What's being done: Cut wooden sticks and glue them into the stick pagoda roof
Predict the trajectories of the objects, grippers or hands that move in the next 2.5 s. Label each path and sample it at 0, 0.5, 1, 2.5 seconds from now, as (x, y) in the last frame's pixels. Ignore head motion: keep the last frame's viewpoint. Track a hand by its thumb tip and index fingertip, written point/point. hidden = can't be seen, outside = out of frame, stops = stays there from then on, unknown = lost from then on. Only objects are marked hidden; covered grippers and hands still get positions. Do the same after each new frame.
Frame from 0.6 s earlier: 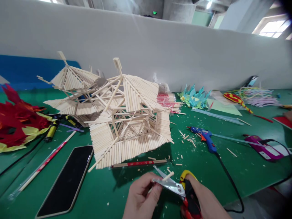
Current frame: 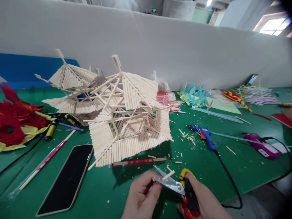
scissors with red and yellow handles: (184, 190) (185, 191) (200, 163) (196, 159)
short wooden stick: (166, 178) (165, 179) (145, 170) (145, 171)
left hand: (161, 181)/(164, 185) (166, 183)/(166, 191) (144, 173)/(147, 179) (144, 176)/(147, 173)
right hand: (183, 206)/(178, 188) (185, 209)/(181, 188) (202, 167)/(202, 156) (167, 172)/(167, 181)

